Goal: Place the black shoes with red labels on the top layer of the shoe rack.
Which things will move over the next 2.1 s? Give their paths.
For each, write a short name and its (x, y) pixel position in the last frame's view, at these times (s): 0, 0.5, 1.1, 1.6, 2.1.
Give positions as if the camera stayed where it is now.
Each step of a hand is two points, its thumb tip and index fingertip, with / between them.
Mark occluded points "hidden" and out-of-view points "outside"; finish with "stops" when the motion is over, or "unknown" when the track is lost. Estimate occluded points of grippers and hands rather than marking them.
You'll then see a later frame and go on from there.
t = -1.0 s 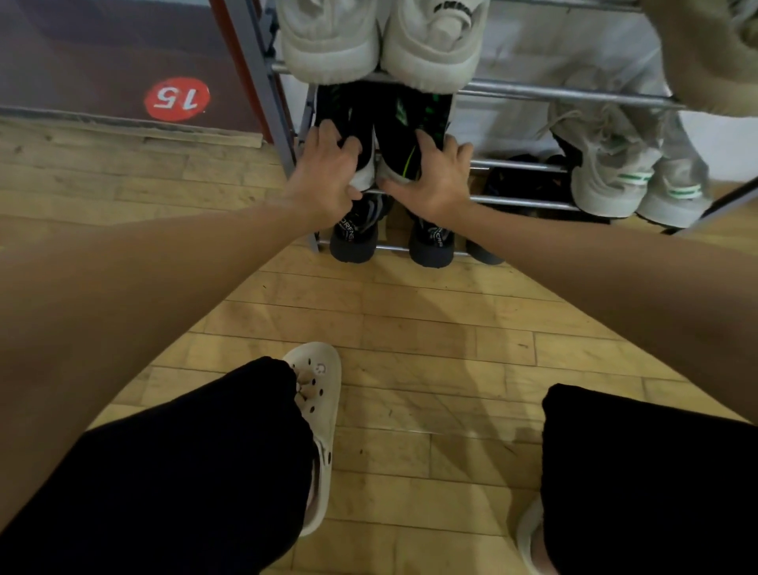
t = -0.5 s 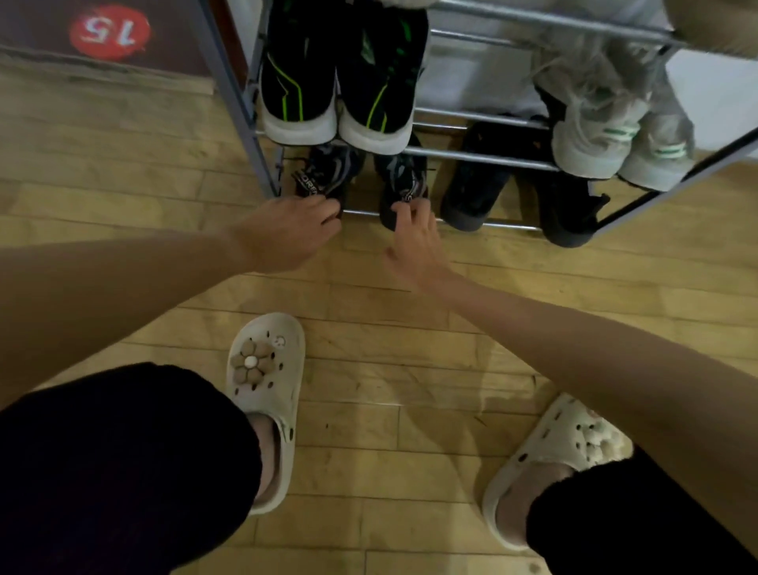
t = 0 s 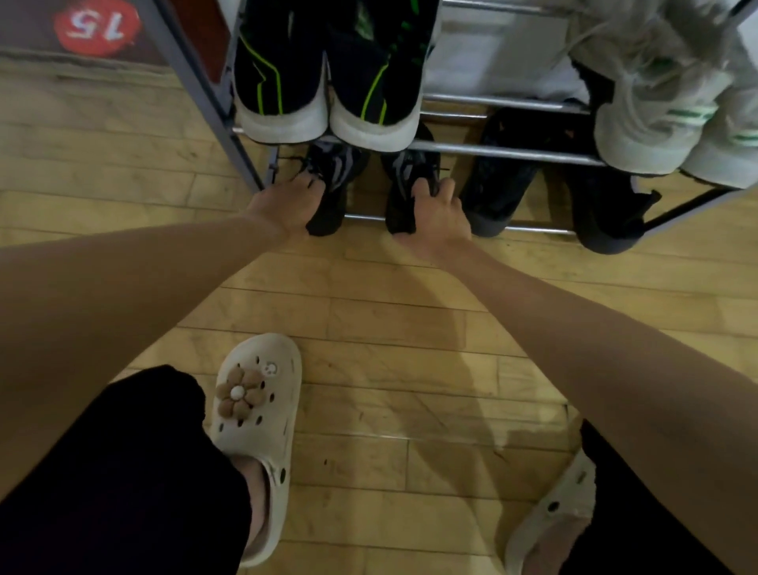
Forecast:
black sneaker with grey pattern: (326, 184) (323, 195) (309, 176) stops
black sneaker with grey pattern: (411, 180) (418, 186) (373, 175) (377, 170) (377, 170)
left hand: (299, 227)/(312, 189) (292, 256)/(307, 226) (299, 209)/(309, 176) (433, 244)/(441, 199) (515, 220)/(499, 197)
right hand: (399, 234)/(416, 194) (401, 246)/(424, 213) (359, 214)/(379, 175) (518, 249)/(520, 221) (608, 256)/(611, 229)

